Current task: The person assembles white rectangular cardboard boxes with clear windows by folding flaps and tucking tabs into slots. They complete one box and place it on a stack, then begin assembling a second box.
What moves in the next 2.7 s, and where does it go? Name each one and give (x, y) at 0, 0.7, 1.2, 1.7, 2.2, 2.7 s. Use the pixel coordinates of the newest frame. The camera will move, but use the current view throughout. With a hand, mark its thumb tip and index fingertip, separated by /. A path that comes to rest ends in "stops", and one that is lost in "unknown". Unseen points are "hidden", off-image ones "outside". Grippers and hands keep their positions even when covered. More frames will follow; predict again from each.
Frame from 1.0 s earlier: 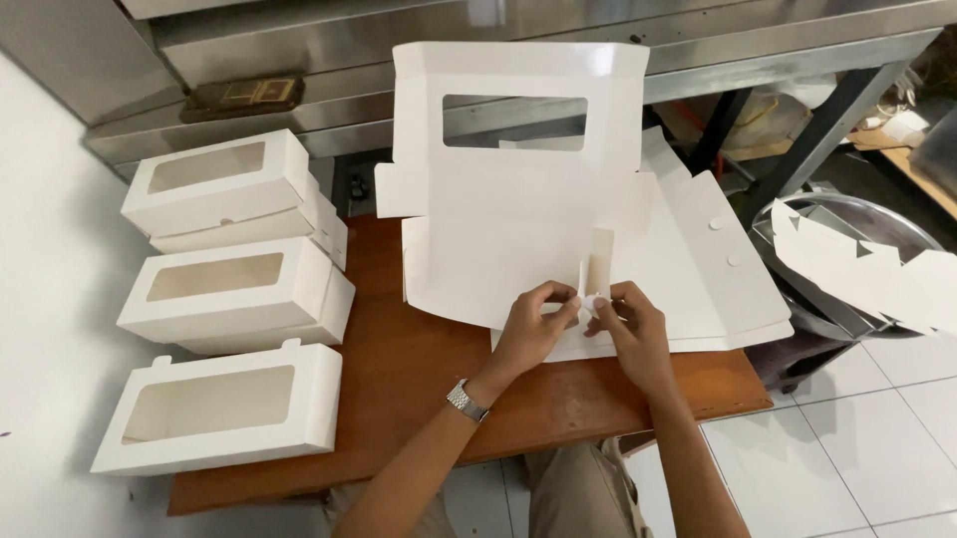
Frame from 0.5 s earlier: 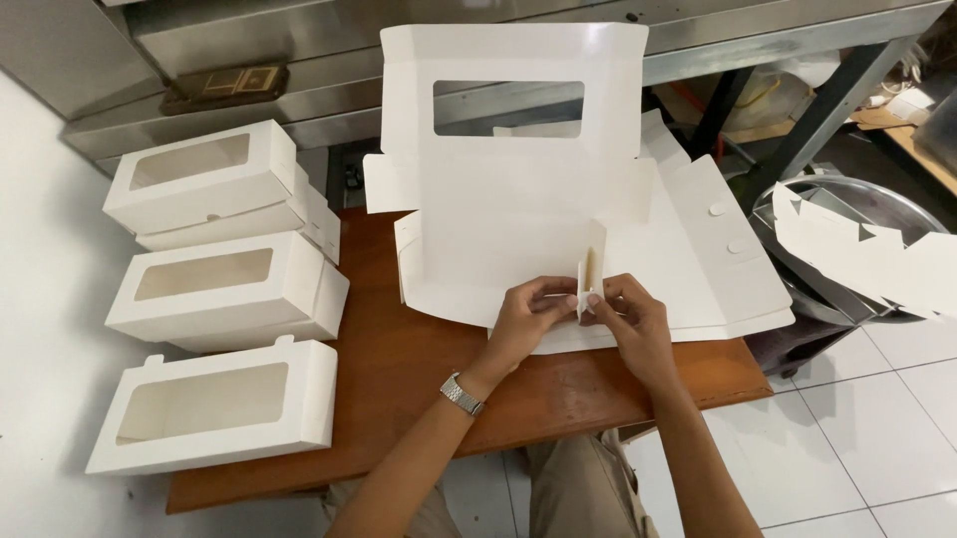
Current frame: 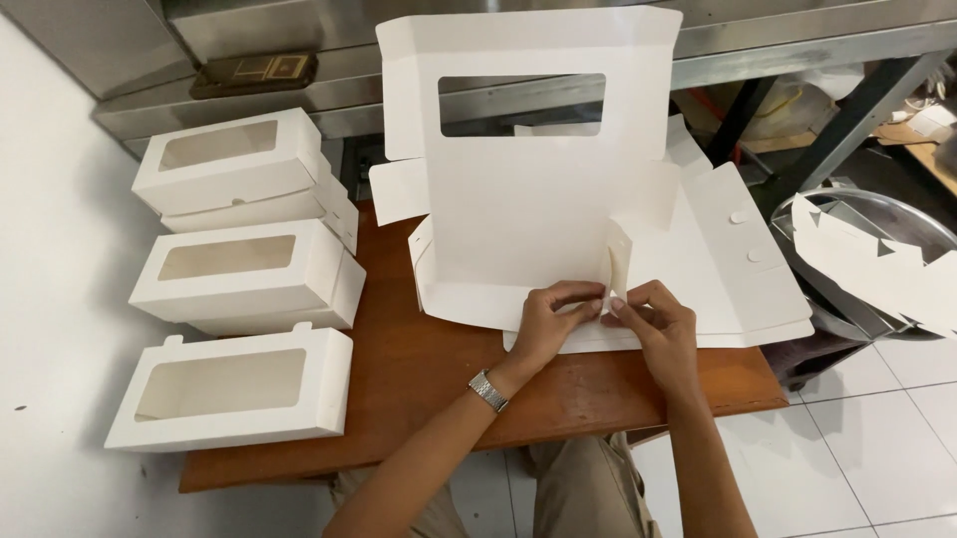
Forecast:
right hand: (609, 303)/(612, 312) (600, 312)/(598, 314) (604, 302)/(604, 298) (601, 307)/(598, 313) (606, 302)/(598, 306) (593, 312)/(585, 311)

